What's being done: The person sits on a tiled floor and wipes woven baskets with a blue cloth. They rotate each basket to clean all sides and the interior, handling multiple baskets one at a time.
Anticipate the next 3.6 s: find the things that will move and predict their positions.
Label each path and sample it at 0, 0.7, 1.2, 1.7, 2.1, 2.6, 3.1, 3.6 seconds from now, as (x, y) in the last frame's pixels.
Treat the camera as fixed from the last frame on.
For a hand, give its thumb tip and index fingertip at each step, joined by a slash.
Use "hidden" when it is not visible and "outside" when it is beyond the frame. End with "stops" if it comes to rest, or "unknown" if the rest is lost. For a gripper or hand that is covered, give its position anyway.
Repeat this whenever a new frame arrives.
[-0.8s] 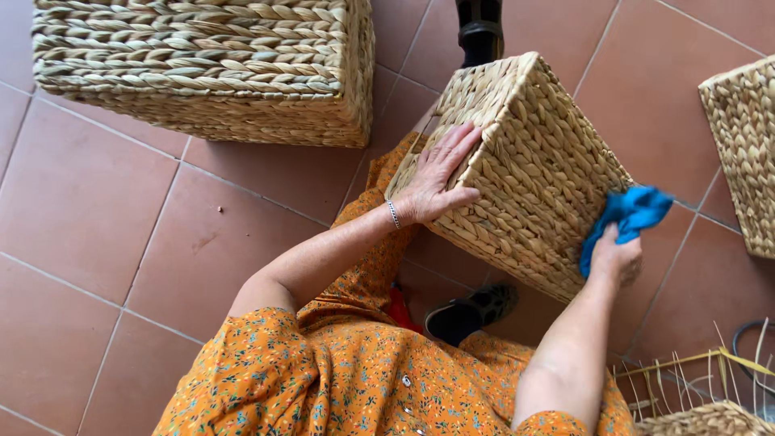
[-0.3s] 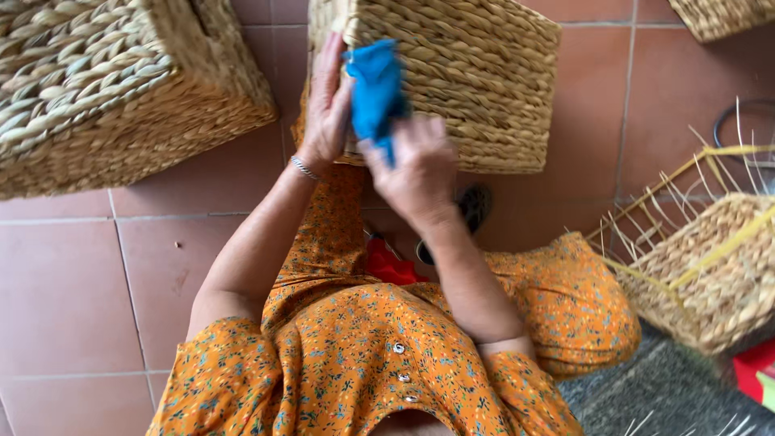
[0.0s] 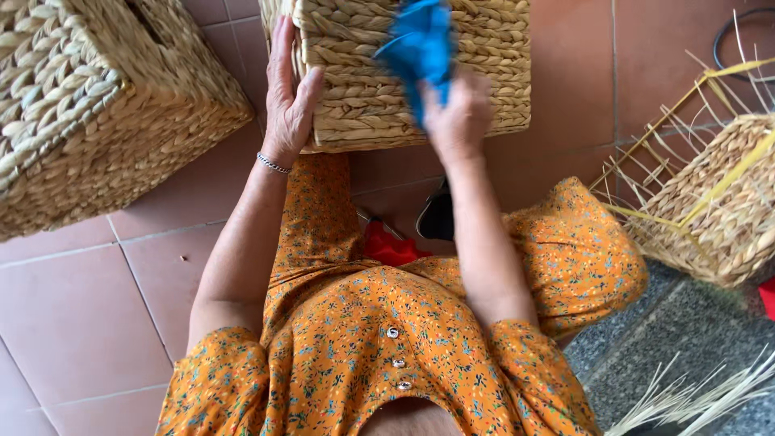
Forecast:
rectangular woven basket: (400, 63) (396, 63) (400, 53) (395, 53) (401, 50) outside (432, 9) (442, 40)
blue cloth: (420, 51) (336, 90) (461, 58) (499, 45) (540, 76) (532, 92) (657, 24) (309, 65)
left hand: (318, 75)/(286, 23) (283, 67)/(275, 29) (302, 68)/(280, 22) (291, 64)/(279, 28) outside (311, 47)/outside (361, 96)/outside (368, 137)/(343, 41)
right hand: (424, 84)/(447, 79) (368, 123)/(388, 109) (451, 102)/(469, 85) (496, 72)/(512, 61) (541, 56)/(557, 69) (553, 58)/(546, 50) (620, 22)/(656, 5) (345, 104)/(351, 62)

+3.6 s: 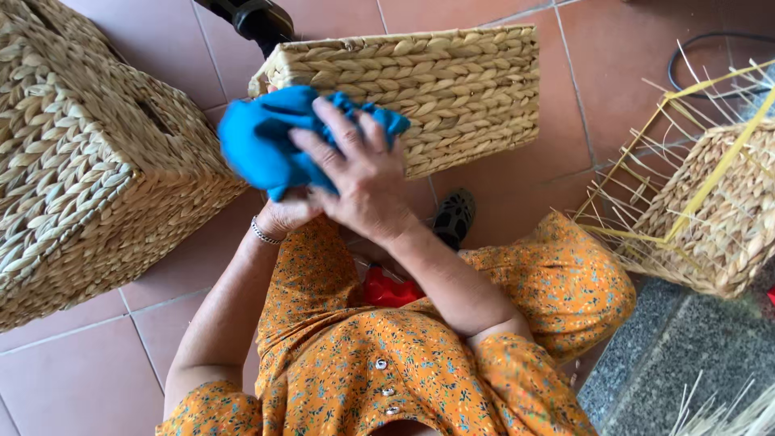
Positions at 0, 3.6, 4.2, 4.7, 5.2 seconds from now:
rectangular woven basket: (406, 103) (372, 140) (387, 135) (391, 118) (401, 97)
blue cloth: (291, 139) (361, 125) (524, 81) (451, 81) (331, 118)
left hand: (351, 190)/(321, 113) (319, 213)/(249, 125) (347, 216)/(283, 128) (341, 188)/(276, 100) (331, 179)/(287, 95)
right hand: (325, 167)/(325, 133) (352, 157)/(368, 123) (507, 96)/(516, 77) (475, 113)/(472, 92) (359, 171)/(371, 142)

